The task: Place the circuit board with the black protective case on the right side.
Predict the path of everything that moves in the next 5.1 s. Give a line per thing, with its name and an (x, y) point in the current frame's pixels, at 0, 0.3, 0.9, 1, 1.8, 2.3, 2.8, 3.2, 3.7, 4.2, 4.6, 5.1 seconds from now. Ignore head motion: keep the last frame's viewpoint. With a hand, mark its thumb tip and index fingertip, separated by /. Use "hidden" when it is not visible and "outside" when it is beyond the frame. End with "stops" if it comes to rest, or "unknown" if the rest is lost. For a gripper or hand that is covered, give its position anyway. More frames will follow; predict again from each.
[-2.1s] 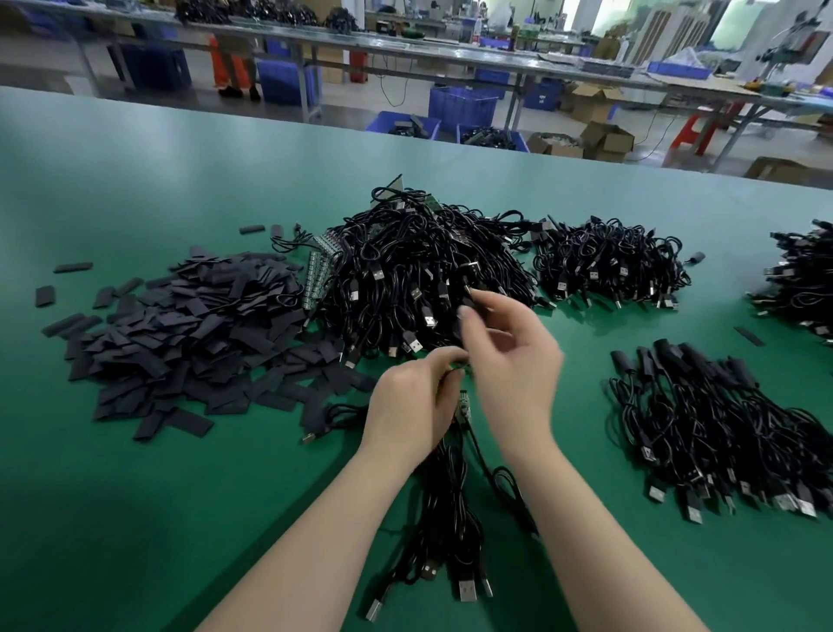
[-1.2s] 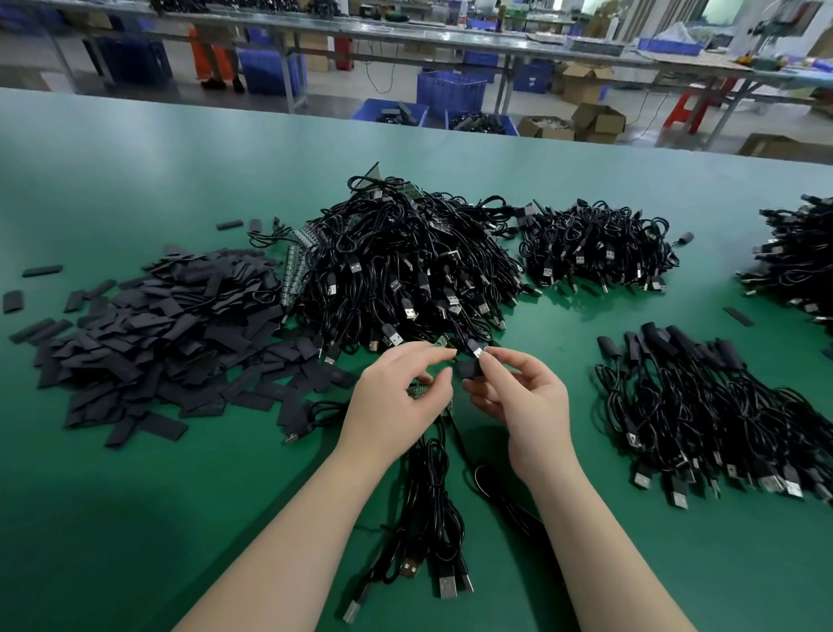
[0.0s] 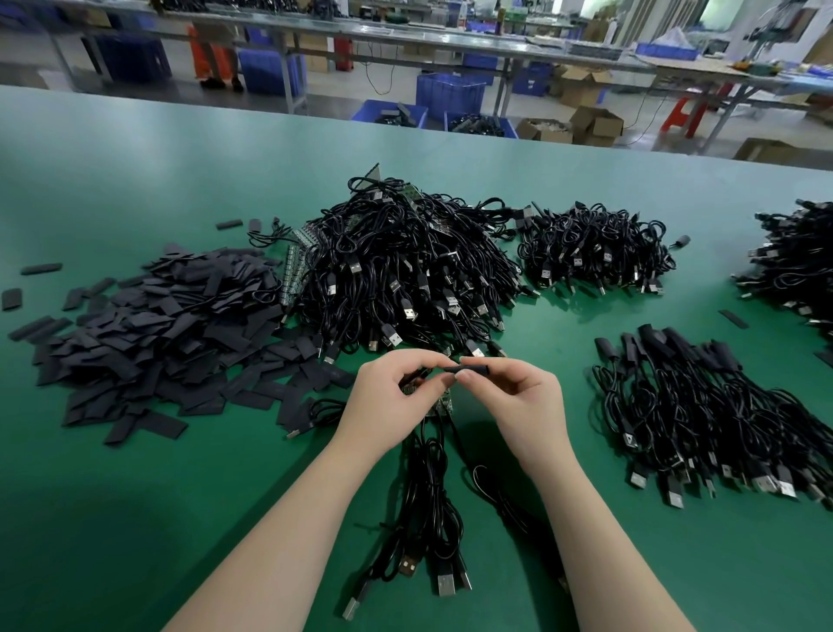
left hand: (453, 372)/(462, 363) (458, 372)/(463, 349) (451, 374)/(458, 347) (450, 371)/(457, 349) (450, 381)/(459, 361) (450, 381)/(459, 358) (450, 379)/(456, 355) (451, 376)/(455, 346) (450, 377)/(458, 355) (451, 379)/(459, 358) (452, 379)/(462, 360) (453, 382)/(464, 364)
right hand: (455, 374)/(458, 360) (473, 360)/(472, 357) (471, 364)/(476, 351) (470, 366)/(475, 353) (469, 376)/(473, 359) (467, 377)/(472, 356) (465, 376)/(470, 353) (460, 368)/(460, 352) (465, 368)/(462, 357) stops

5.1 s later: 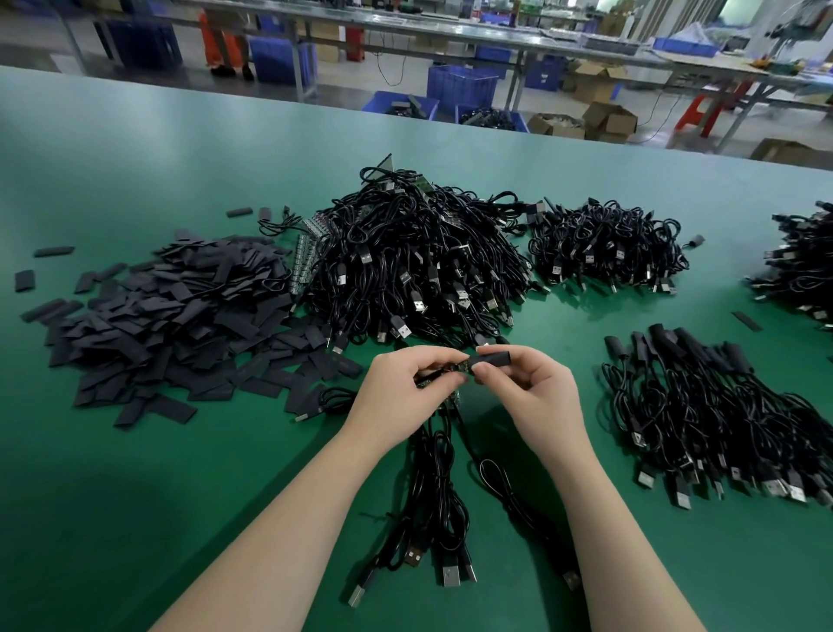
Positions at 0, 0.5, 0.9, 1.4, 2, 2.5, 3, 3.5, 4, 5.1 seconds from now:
black protective sleeve: (491, 360) (486, 366) (484, 361) (495, 356) (491, 354) (486, 353) (473, 349) (469, 347) (495, 349) (645, 282)
black USB cable with circuit board: (337, 400) (337, 400) (436, 375) (437, 371) (437, 372) (434, 370) (434, 366) (434, 359) (449, 364) (657, 388)
left hand: (462, 375)/(474, 358) (466, 384)/(472, 337) (462, 388)/(461, 348) (460, 369)/(463, 357) (456, 369)/(461, 359) (459, 368)/(464, 355) (458, 369)/(454, 346) (445, 362)/(447, 344) (461, 381)/(448, 336) (459, 371)/(473, 347)
right hand: (474, 366)/(477, 350) (469, 374)/(465, 364) (469, 365)/(464, 359) (476, 356)/(472, 351) (467, 361)/(465, 366) (464, 361)/(462, 359) (478, 357)/(482, 331) (464, 362)/(487, 318) (510, 348)/(510, 335) (649, 331)/(644, 328)

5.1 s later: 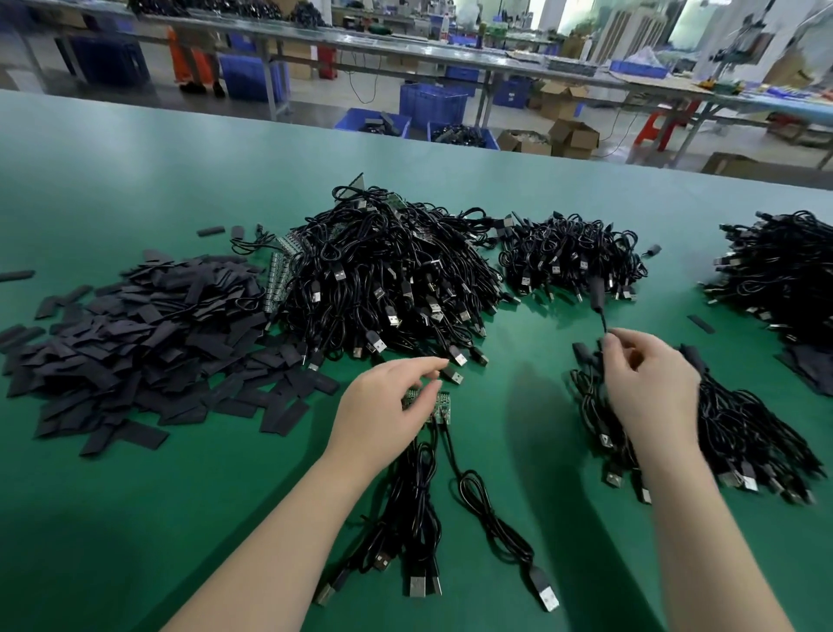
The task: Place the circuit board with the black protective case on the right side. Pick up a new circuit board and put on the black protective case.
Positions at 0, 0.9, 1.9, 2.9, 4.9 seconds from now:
black protective sleeve: (597, 292) (587, 349) stops
black USB cable with circuit board: (599, 391) (593, 410) stops
black USB cable with circuit board: (482, 504) (482, 504) (474, 493) (493, 465) hidden
left hand: (433, 382)/(446, 358) (421, 383)/(428, 364) (437, 380)/(432, 344) (439, 386)/(418, 349) unknown
right hand: (609, 336)/(605, 333) (542, 386)/(553, 351) (445, 381)/(444, 373) (508, 354)/(505, 355) (256, 349)/(242, 319)

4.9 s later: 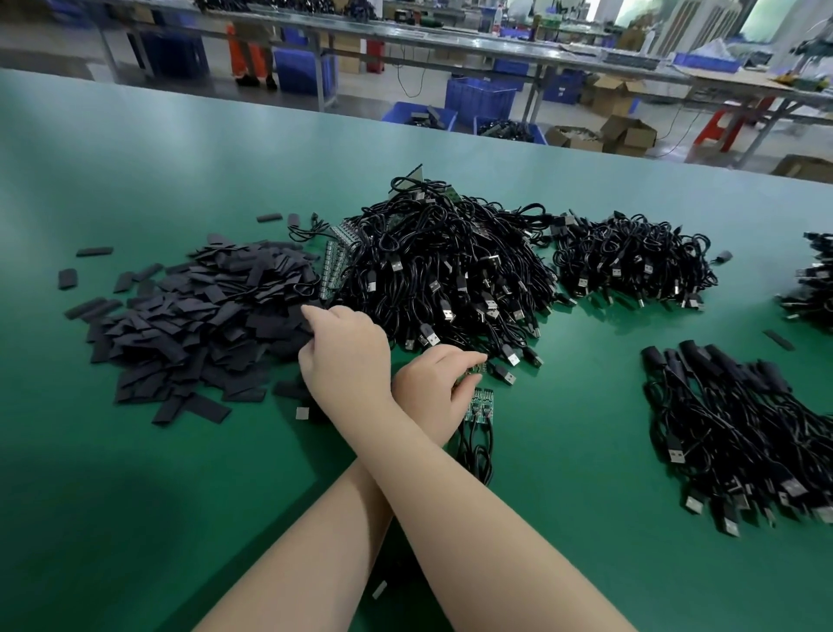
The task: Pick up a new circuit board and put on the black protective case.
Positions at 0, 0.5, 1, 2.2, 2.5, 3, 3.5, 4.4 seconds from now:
black USB cable with circuit board: hidden (353, 409) (362, 408) (368, 407) (365, 408) (367, 406) (367, 404) (378, 406)
black protective sleeve: hidden (510, 343) (502, 376) (516, 377) (529, 367) (522, 372) (513, 374) (523, 368)
right hand: (315, 335)/(303, 304) (526, 327)/(530, 323) (516, 371)/(522, 362) (501, 378)/(504, 369) (525, 364)/(526, 363) (512, 375)/(518, 369) (508, 379)/(510, 369) (501, 375)/(500, 372)

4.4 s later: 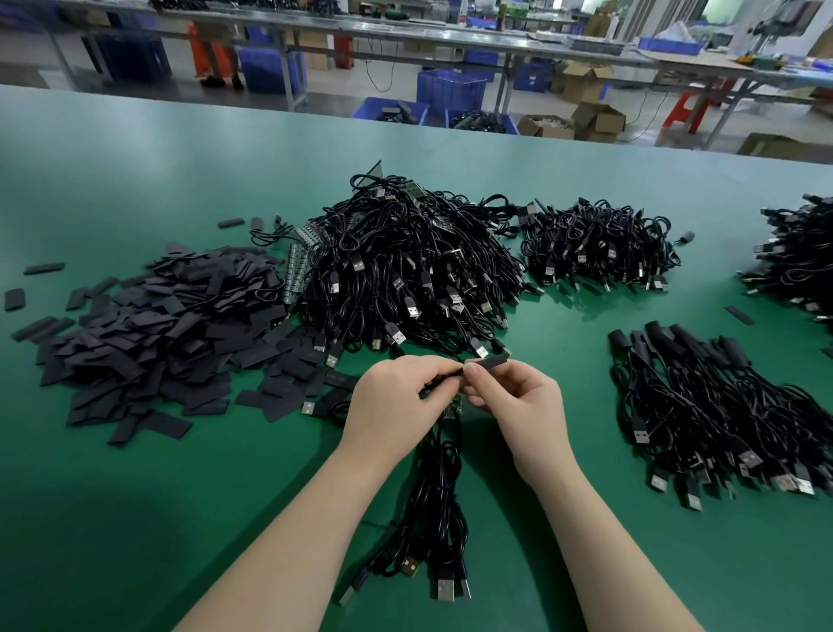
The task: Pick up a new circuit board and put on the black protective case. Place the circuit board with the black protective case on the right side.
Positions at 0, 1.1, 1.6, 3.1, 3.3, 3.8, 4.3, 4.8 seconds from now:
black USB cable with circuit board: (338, 410) (334, 416) (452, 371) (637, 406) stops
black protective sleeve: (489, 361) (467, 354) (510, 351) (618, 342) stops
circuit board strip with bundled cables: (435, 498) (435, 498) (435, 498) (427, 468) (433, 470) (435, 479) stops
left hand: (454, 376)/(465, 364) (450, 377)/(451, 351) (462, 394)/(464, 345) (427, 355)/(416, 319) (440, 371)/(429, 331) (446, 371)/(432, 334) (449, 369)/(417, 357) (450, 369)/(425, 348)
right hand: (465, 369)/(464, 366) (461, 374)/(474, 329) (478, 354)/(465, 369) (439, 360)/(439, 358) (452, 364)/(450, 359) (454, 365)/(456, 361) (457, 364)/(459, 370) (459, 364)/(459, 361)

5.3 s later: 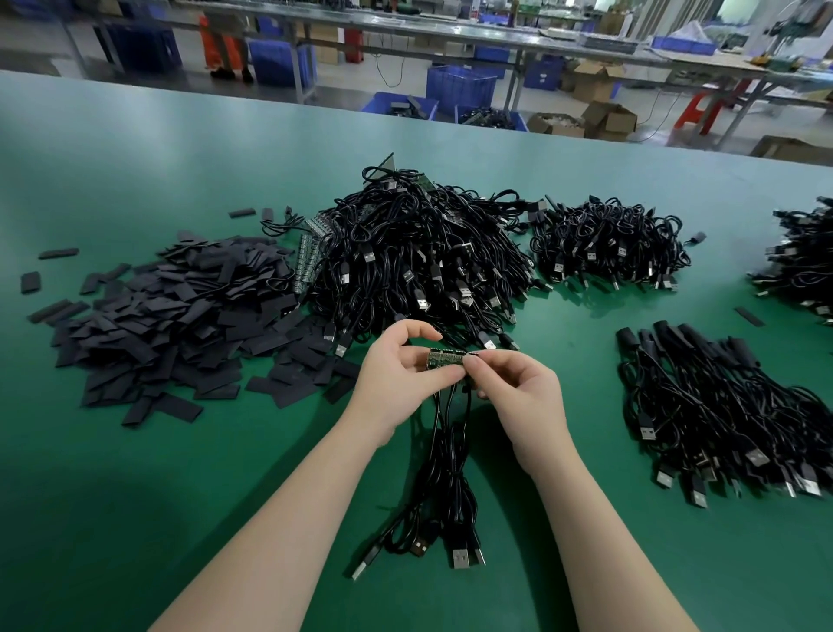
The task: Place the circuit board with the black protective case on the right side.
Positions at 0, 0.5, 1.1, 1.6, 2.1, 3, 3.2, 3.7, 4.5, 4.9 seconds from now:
left hand: (459, 370)/(438, 338) (464, 373)/(446, 345) (461, 367)/(439, 344) (456, 360)/(443, 339) (461, 362)/(449, 339) (453, 363)/(436, 362) (451, 367)/(436, 364) (449, 368)/(420, 368) (456, 356)/(449, 340) (477, 363)/(475, 353)
right hand: (465, 359)/(465, 357) (466, 360)/(468, 352) (468, 359)/(466, 366) (460, 366)/(464, 368) (455, 373)/(458, 373) (451, 377)/(460, 389) (450, 379)/(459, 391) (447, 377)/(457, 388) (459, 365)/(458, 375) (474, 370)/(473, 363)

